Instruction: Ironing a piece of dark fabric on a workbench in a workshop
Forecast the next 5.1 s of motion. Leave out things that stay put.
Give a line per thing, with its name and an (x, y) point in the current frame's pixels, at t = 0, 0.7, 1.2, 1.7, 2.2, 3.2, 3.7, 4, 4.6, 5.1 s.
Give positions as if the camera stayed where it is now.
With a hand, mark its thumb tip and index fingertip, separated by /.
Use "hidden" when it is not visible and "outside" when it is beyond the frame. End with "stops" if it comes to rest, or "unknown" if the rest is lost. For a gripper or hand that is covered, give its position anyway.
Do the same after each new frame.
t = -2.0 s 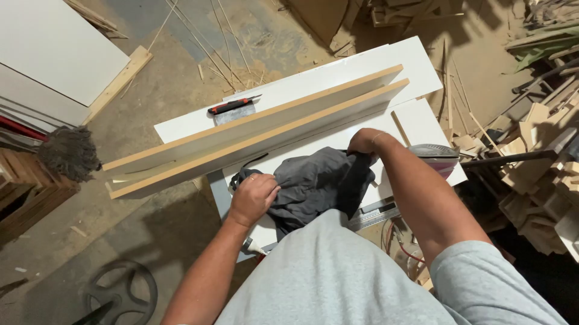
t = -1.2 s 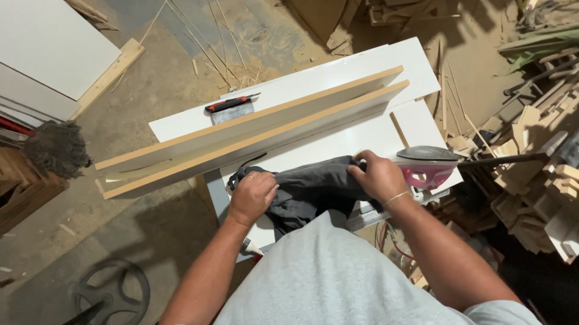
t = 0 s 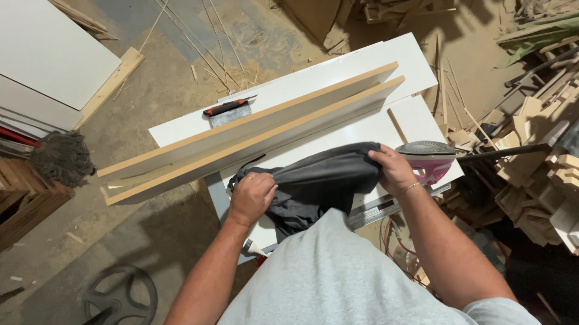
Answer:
dark gray cloth: (319, 182) (318, 182) (319, 180) (315, 184) (313, 184) (309, 185) (308, 186) (308, 186) (305, 182) (317, 182)
left hand: (276, 185)/(272, 185) (277, 185)/(272, 186) (276, 184)/(272, 185) (276, 185)/(272, 184) (264, 191)/(259, 178) (266, 193)/(262, 180) (262, 193)/(257, 181) (264, 194)/(256, 179) (297, 185)/(295, 174) (307, 176)/(302, 177)
right hand: (368, 153)/(366, 147) (366, 143)/(369, 135) (361, 136)/(362, 138) (347, 158)/(347, 145) (356, 163)/(353, 151) (351, 163)/(348, 153) (350, 163)/(349, 153) (352, 163)/(350, 153) (315, 185)/(311, 168) (333, 167)/(333, 164)

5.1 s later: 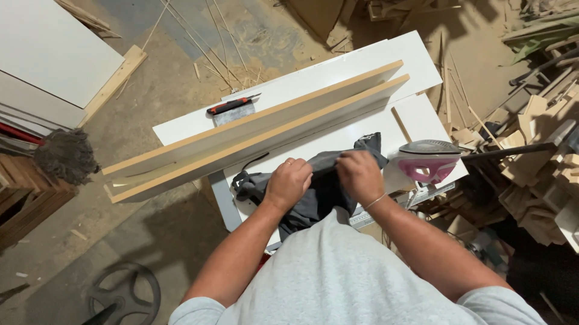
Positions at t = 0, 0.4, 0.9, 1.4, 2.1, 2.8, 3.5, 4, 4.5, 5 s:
left hand: (311, 175)/(306, 175) (311, 171)/(304, 164) (308, 164)/(301, 153) (308, 166)/(303, 166) (312, 166)/(301, 153) (303, 170)/(300, 159) (303, 169)/(297, 163) (308, 169)/(300, 150) (313, 168)/(294, 134) (315, 168)/(306, 166)
right hand: (337, 165)/(337, 162) (356, 151)/(363, 146) (356, 151)/(363, 147) (356, 151)/(364, 146) (311, 154)/(327, 154) (315, 150)/(316, 152) (315, 163)/(309, 162) (310, 150)/(311, 147) (320, 127)/(318, 121) (350, 145)/(355, 141)

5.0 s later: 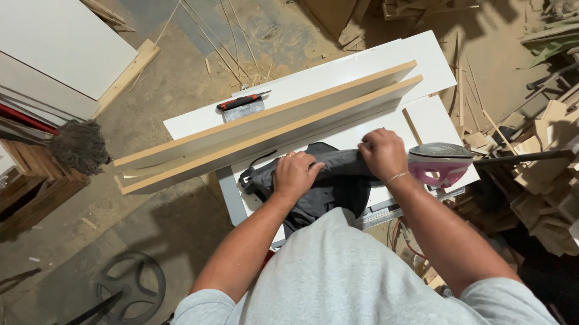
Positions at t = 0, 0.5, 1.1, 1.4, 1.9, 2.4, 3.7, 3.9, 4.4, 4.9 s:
dark gray cloth: (326, 181) (329, 180) (330, 180) (329, 179) (328, 179) (327, 179) (306, 181) stops
left hand: (323, 168)/(314, 165) (323, 176)/(316, 165) (321, 176)/(316, 165) (320, 176)/(316, 165) (321, 176)/(316, 165) (319, 176)/(314, 166) (267, 186)/(259, 175) (258, 186)/(255, 180) (265, 189)/(266, 185) (249, 189)/(252, 187)
right hand: (358, 145)/(364, 141) (370, 152)/(374, 151) (381, 154)/(376, 142) (382, 153)/(380, 147) (364, 162)/(361, 152) (363, 162)/(363, 152) (332, 177)/(330, 162) stops

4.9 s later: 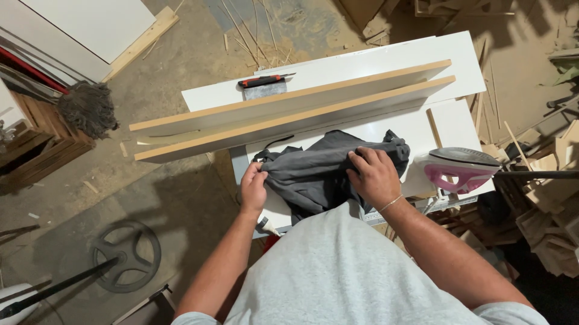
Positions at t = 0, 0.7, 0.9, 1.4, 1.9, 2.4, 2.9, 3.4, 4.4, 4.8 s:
dark gray cloth: (321, 171) (324, 171) (323, 171) (324, 171) (323, 171) (324, 173) (334, 175) (334, 174) (340, 176) (342, 181)
left hand: (264, 171)/(267, 169) (279, 173)/(282, 170) (271, 178)/(276, 176) (276, 179)/(280, 169) (257, 176)/(257, 174) (289, 170)/(282, 158) (292, 172)/(291, 166) (291, 172)/(291, 165) (335, 169)/(332, 160) (357, 163)/(352, 153)
right hand: (350, 169)/(350, 152) (350, 169)/(350, 153) (350, 169)/(350, 153) (350, 170)/(351, 154) (350, 169)/(351, 154) (350, 170)/(351, 154) (382, 159)/(381, 146) (388, 157)/(388, 145) stops

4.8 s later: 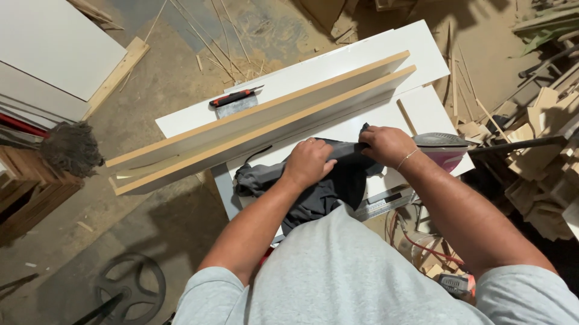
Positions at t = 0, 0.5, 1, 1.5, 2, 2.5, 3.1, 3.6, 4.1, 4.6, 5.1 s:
pink clothes iron: (442, 150) (442, 150) (442, 150) (442, 150) (442, 150) (442, 150) (421, 146) (371, 151) (364, 146) (359, 146) (355, 148)
left hand: (334, 163)/(327, 154) (333, 163)/(325, 155) (333, 163)/(325, 155) (334, 163)/(325, 155) (334, 163)/(326, 155) (336, 161)/(326, 155) (332, 163)/(324, 155) (333, 163)/(325, 155) (333, 163)/(325, 154) (332, 163)/(324, 154) (308, 172)/(301, 162)
right hand: (365, 152)/(361, 141) (360, 156)/(358, 142) (358, 154)/(359, 144) (347, 161)/(345, 141) (351, 166)/(352, 147) (405, 187)/(411, 187) (418, 158)/(428, 156) (363, 143)/(379, 136) (355, 137)/(377, 134) (353, 139)/(375, 133) (354, 152)/(369, 138)

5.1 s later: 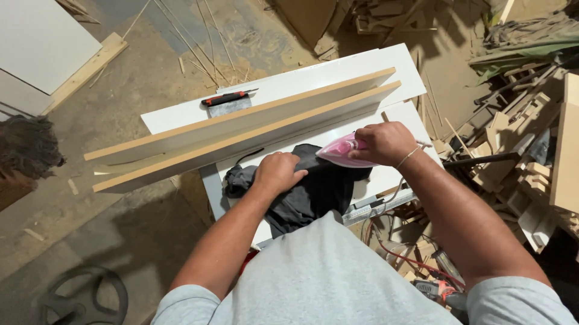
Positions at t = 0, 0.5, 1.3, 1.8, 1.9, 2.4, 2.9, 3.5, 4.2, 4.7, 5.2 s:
pink clothes iron: (351, 152) (342, 154) (342, 154) (336, 156) (335, 156) (324, 158) (325, 157) (347, 151) stops
left hand: (303, 174)/(296, 165) (304, 174)/(294, 166) (307, 178)/(294, 163) (315, 177)/(300, 146) (315, 177)/(300, 145) (311, 180)/(302, 137) (310, 176)/(299, 138) (304, 174)/(298, 162) stops
right hand: (349, 155)/(363, 143) (339, 153)/(356, 146) (340, 158)/(353, 146) (333, 159)/(346, 147) (331, 159)/(343, 148) (320, 161)/(333, 150) (321, 159)/(336, 149) (346, 153)/(358, 143) stops

